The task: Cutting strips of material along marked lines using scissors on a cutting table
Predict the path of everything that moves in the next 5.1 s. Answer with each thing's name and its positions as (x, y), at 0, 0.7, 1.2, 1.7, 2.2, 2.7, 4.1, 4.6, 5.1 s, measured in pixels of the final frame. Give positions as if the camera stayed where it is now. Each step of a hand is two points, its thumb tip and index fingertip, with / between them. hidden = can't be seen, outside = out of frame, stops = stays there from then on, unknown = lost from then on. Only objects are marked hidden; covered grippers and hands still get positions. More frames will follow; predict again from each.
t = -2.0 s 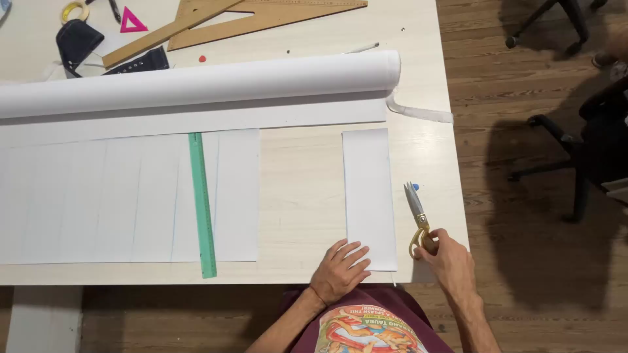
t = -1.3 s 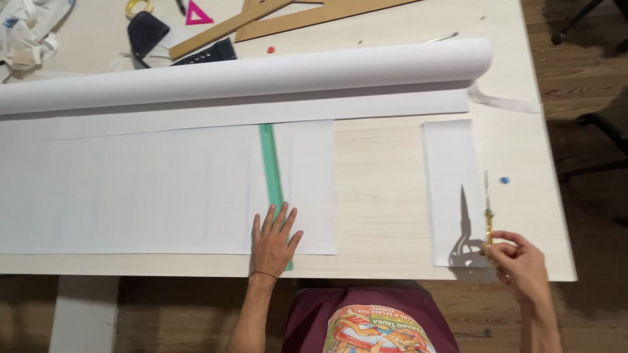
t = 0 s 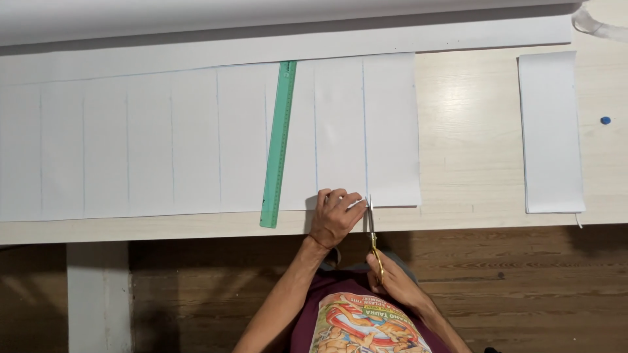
gold-handled scissors: (373, 238) (371, 238) (371, 237) (369, 227) (370, 220) (370, 210) (369, 180) (370, 161) (369, 139)
left hand: (364, 201)/(363, 202) (362, 202)/(363, 203) (362, 201)/(362, 205) (361, 201)/(362, 206) (360, 201)/(361, 206) (361, 202)/(359, 209) (354, 230)/(350, 230) (375, 231)/(353, 227) (377, 229)/(364, 214)
right hand: (367, 257)/(371, 270) (364, 256)/(371, 269) (362, 256)/(372, 270) (361, 247)/(370, 262) (363, 236)/(373, 253) (365, 222)/(366, 242) (363, 189)/(357, 207) (362, 169)/(357, 185) (362, 143)/(356, 163)

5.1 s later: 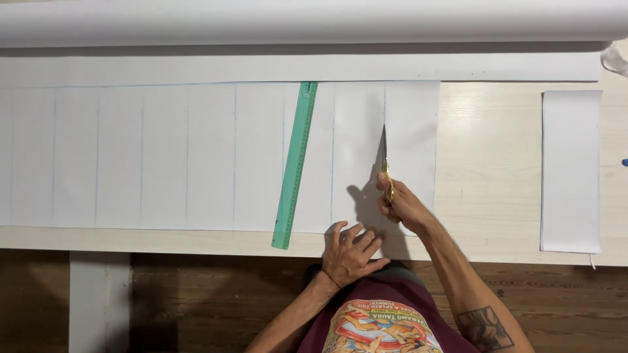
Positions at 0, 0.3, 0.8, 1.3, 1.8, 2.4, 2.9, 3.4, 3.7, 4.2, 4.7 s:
gold-handled scissors: (387, 167) (386, 156) (386, 138) (387, 117) (393, 115) (496, 210) outside (624, 220) (618, 221) outside outside
white cut strip: hidden hidden hidden hidden (413, 149) (431, 172) (559, 182) (586, 175) (581, 177) (590, 176) (590, 176)
left hand: (390, 259)/(377, 242) (390, 259)/(381, 236) (389, 260)/(383, 235) (389, 261)/(382, 233) (389, 252)/(383, 233) (436, 253)/(422, 251) (546, 188)/(524, 167) (577, 180)/(564, 169) (570, 178)/(555, 165) (584, 203)/(559, 163) (580, 198)/(552, 162)
right hand: (380, 172)/(370, 188) (379, 162)/(371, 177) (379, 143)/(373, 159) (380, 120)/(384, 143) (390, 118)/(390, 145) (457, 230)/(475, 228) (600, 242)/(606, 242) (596, 242)/(613, 243) (591, 247)/(616, 245) (627, 219)/outside (617, 210)/outside

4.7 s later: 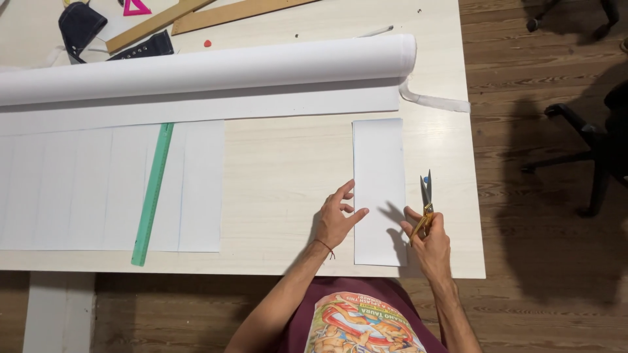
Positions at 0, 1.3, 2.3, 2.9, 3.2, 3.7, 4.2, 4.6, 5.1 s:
gold-handled scissors: (428, 207) (414, 193) (414, 196) (437, 214) (432, 246) (473, 236) (510, 225) (378, 201) (198, 269)
green plastic ruler: (153, 193) (153, 193) (153, 193) (153, 193) (153, 193) (153, 193) (153, 193) (153, 187) (141, 190)
thin white offcut sliver: (402, 273) (402, 273) (402, 273) (402, 273) (402, 273) (417, 236) (421, 244) stops
left hand: (367, 211)/(350, 181) (366, 229)/(361, 200) (367, 228)/(361, 196) (371, 241)/(369, 191) (372, 240)/(369, 191) (371, 243)/(368, 190) (301, 225)/(289, 207) (158, 226)/(154, 214) (133, 225)/(116, 229)
right hand: (398, 221)/(417, 222) (395, 212)/(416, 205) (394, 216)/(417, 205) (399, 237)/(427, 225) (396, 267)/(428, 252) (436, 248)/(472, 238) (472, 216)/(485, 223) (366, 210)/(362, 220) (187, 285)/(195, 293)

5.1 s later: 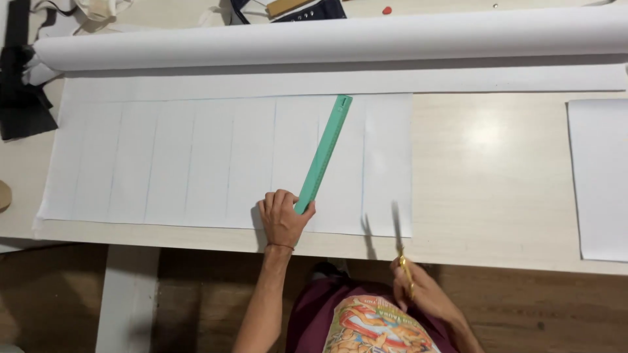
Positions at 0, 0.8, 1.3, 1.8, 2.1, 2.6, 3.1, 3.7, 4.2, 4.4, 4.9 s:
gold-handled scissors: (401, 255) (365, 271) (363, 269) (361, 264) (361, 264) (362, 258) (363, 248) (363, 241) stops
green plastic ruler: (320, 164) (291, 178) stops
left hand: (311, 203)/(295, 205) (353, 232)/(349, 231) (355, 231)/(350, 231) (350, 225)/(352, 231) (353, 227)/(354, 232) (354, 227)/(353, 232) (350, 228)/(347, 239) (357, 234)/(355, 235) (350, 251)/(370, 237) (361, 255)/(363, 229) (351, 248)/(360, 234)
right hand: (396, 271)/(394, 281) (357, 288)/(364, 304) (354, 283)/(361, 303) (351, 279)/(358, 296) (350, 279)/(360, 296) (352, 271)/(359, 289) (355, 258)/(357, 274) (357, 250)/(357, 265) (358, 248)/(346, 261) (357, 249)/(347, 267) (355, 251)/(350, 264)

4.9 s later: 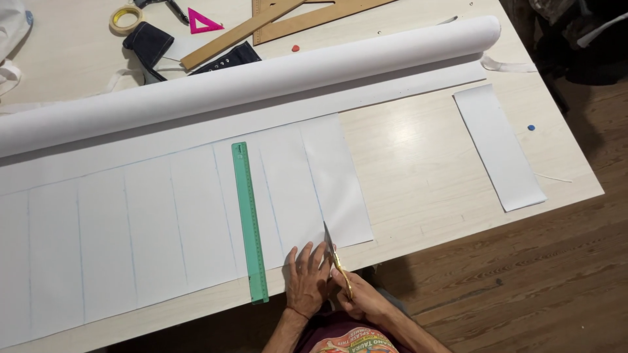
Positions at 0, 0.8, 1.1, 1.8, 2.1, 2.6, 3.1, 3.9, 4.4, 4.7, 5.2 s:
gold-handled scissors: (335, 256) (335, 258) (336, 258) (333, 246) (331, 240) (331, 240) (327, 229) (320, 204) (315, 186) (313, 176) (310, 163)
left hand: (328, 268)/(331, 252) (332, 270)/(331, 253) (331, 272)/(331, 254) (327, 273)/(329, 264) (322, 272)/(326, 265) (339, 282)/(337, 257) (330, 296)/(333, 259) (337, 293)/(340, 254) (339, 289)/(338, 259) (340, 289)/(340, 254) (340, 289)/(341, 251)
right hand: (332, 270)/(332, 285) (332, 271)/(331, 286) (333, 273)/(328, 286) (329, 255)/(326, 270) (327, 248)/(324, 266) (330, 247)/(326, 267) (324, 235)/(323, 254) (315, 212)/(323, 228) (311, 192)/(320, 211) (309, 182)/(317, 200) (305, 169)/(313, 187)

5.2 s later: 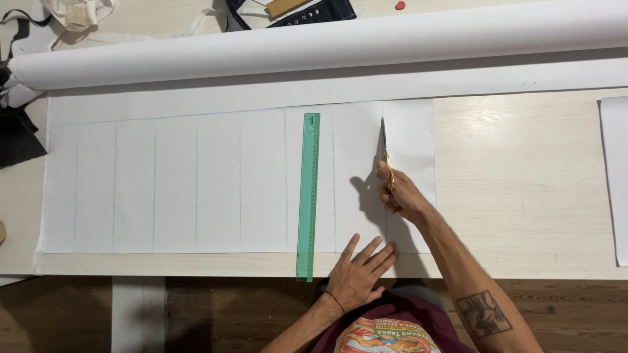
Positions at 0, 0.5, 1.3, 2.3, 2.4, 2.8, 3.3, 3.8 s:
gold-handled scissors: (387, 156) (385, 135) (424, 185) outside outside outside outside outside
white cut strip: hidden (412, 169) (421, 191) (618, 193) (627, 188) outside outside (626, 193)
left hand: (385, 291)/(396, 256) (385, 291)/(398, 253) (408, 281)/(415, 272) (576, 255)/(570, 237) (585, 241)/(584, 223) (602, 146)/(598, 116) outside (578, 128)/outside
right hand: (380, 162)/(383, 182) (378, 140)/(384, 162) (417, 198)/(416, 216) outside outside outside outside outside

